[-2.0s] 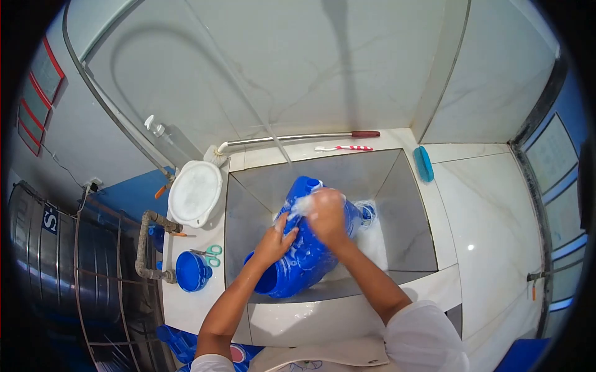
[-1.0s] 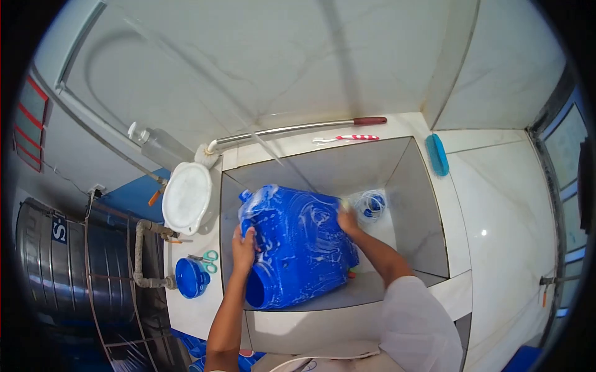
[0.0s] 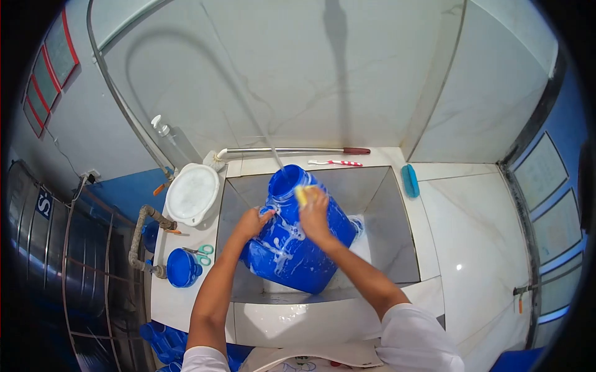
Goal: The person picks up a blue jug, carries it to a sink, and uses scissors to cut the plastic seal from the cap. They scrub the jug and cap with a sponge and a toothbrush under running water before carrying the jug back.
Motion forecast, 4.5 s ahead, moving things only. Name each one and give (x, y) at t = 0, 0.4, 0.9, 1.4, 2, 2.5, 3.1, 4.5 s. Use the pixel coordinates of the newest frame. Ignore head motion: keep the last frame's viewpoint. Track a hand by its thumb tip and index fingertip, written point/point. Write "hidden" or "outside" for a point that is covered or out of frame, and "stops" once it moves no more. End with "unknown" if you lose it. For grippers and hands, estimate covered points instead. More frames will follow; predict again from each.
large blue plastic jug: (298, 237) (316, 260) (309, 317) (282, 319) (279, 318) (288, 300) (283, 296) (281, 272)
yellow sponge: (304, 194) (334, 231) hidden hidden hidden hidden hidden (308, 248)
left hand: (274, 210)/(265, 213) (307, 253)/(303, 244) (301, 350)/(304, 347) (264, 360)/(266, 357) (275, 343)/(280, 335) (288, 312)/(293, 304) (286, 342)/(286, 339) (280, 273)/(277, 264)
right hand: (302, 201)/(306, 187) (342, 233)/(341, 221) (337, 292)/(341, 288) (313, 246)/(315, 240) (311, 259)/(313, 252) (349, 294)/(352, 284) (309, 278)/(300, 269) (306, 253)/(305, 248)

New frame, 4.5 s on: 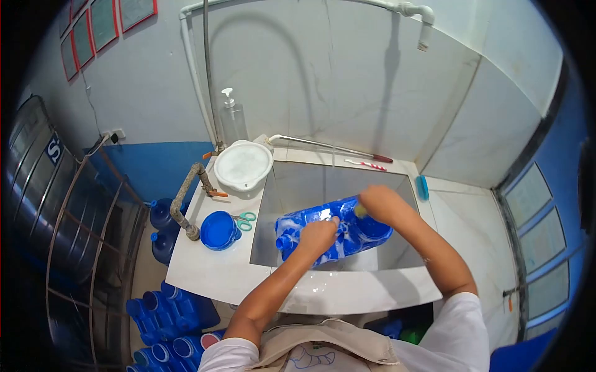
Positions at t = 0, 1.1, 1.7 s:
large blue plastic jug: (333, 231) (336, 203) (334, 219)
yellow sponge: (360, 210) (247, 156) (247, 156)
left hand: (333, 231)/(332, 223) (332, 179)/(321, 172) (310, 225)/(307, 218)
right hand: (367, 206)/(365, 203) (328, 147)/(326, 150) (369, 166)/(367, 163)

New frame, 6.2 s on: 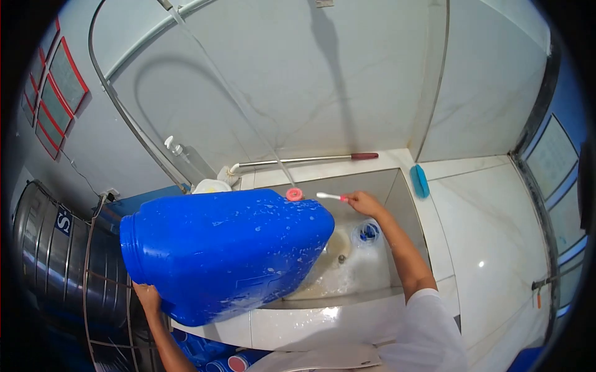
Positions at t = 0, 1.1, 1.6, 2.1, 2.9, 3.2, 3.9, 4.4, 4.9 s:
large blue plastic jug: (228, 253) (231, 260) (233, 261) (265, 246) (297, 246) (300, 241) (315, 233) (323, 238) (308, 232)
red and white toothbrush: (341, 198) (324, 169) stops
left hand: (154, 274)/(151, 266) (179, 293)/(179, 283) (182, 286)/(183, 273) (206, 263)/(210, 252) (278, 232)/(268, 224) (287, 226)/(280, 211) (310, 212)/(304, 196) (327, 217)/(325, 200) (303, 213)/(295, 199)
right hand: (344, 199)/(342, 192) (301, 222)/(294, 226) (306, 240)/(297, 243) (362, 210)/(363, 212) (285, 177)/(281, 183) (279, 171)/(276, 176) (279, 170)/(278, 173) (276, 170)/(277, 170) (275, 167)/(274, 172)

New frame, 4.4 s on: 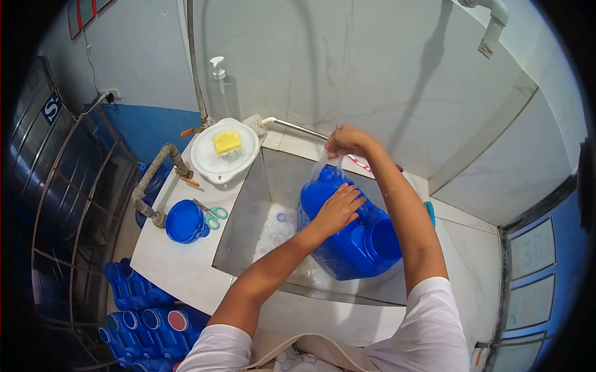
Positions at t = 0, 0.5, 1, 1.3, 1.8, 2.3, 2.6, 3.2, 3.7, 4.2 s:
large blue plastic jug: (346, 231) (330, 219) (302, 232) (303, 231) (328, 216) (318, 229) (313, 240) (310, 229) (322, 219) (315, 232)
left hand: (357, 212)/(364, 196) (334, 198)/(329, 181) (280, 208)/(277, 214) (283, 216)/(279, 218) (330, 187)/(324, 173) (324, 231)/(307, 219) (316, 248)/(298, 239) (299, 206)/(288, 208) (323, 187)/(312, 183) (262, 216)/(268, 218)
right hand: (329, 145)/(329, 146) (330, 142)/(326, 147) (334, 157)/(327, 156) (335, 153)/(326, 155) (326, 146)/(323, 150) (318, 131)/(315, 136) (306, 117)/(303, 122) (331, 151)/(327, 151) (326, 144)/(324, 148) (313, 196)/(319, 169)

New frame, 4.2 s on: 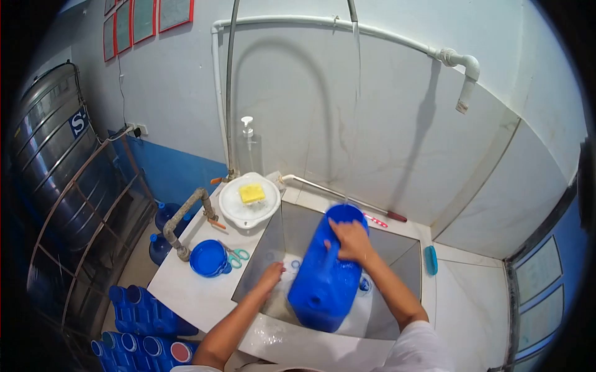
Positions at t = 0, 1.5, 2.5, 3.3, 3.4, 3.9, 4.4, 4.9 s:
large blue plastic jug: (328, 272) (309, 229) (356, 245) (323, 271) (322, 271) (339, 260) (334, 267) (340, 275)
left hand: (281, 258)/(286, 261) (185, 241)/(205, 234) (325, 187)/(311, 169) (316, 255)/(306, 247) (314, 255)/(303, 248) (341, 232)/(334, 221) (338, 229)/(332, 236) (363, 264)/(347, 257)
right hand: (328, 242)/(332, 219) (376, 200)/(381, 192) (418, 251)/(418, 244) (342, 205)/(342, 207) (342, 207)/(340, 208) (338, 196)/(335, 199) (337, 199)/(334, 201) (345, 204)/(342, 206)

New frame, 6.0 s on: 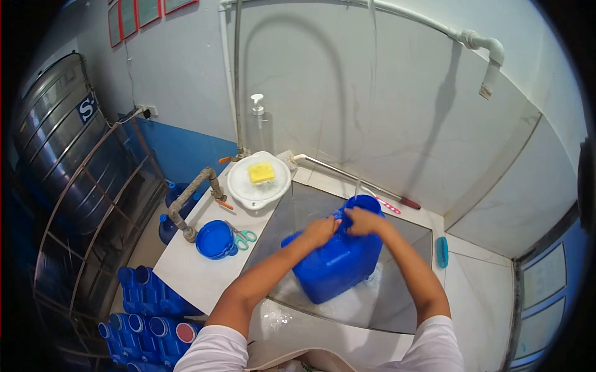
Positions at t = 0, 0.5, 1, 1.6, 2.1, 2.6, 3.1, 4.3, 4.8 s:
large blue plastic jug: (337, 256) (320, 236) (271, 188) (290, 187) (296, 217) (282, 208) (308, 209) (354, 246) (339, 258)
left hand: (340, 219)/(331, 222) (271, 246)/(277, 250) (180, 235)/(207, 235) (199, 239)/(216, 235) (202, 254)/(218, 249) (185, 251)/(205, 250) (171, 228)/(199, 219) (354, 200)/(343, 178) (331, 243)/(324, 236)
right hand: (348, 224)/(344, 210) (328, 173)/(338, 149) (343, 106)/(358, 103) (350, 106)/(366, 109) (340, 129)/(358, 129) (328, 124)/(350, 124) (375, 176)/(383, 162) (424, 234)/(428, 229) (351, 196)/(354, 193)

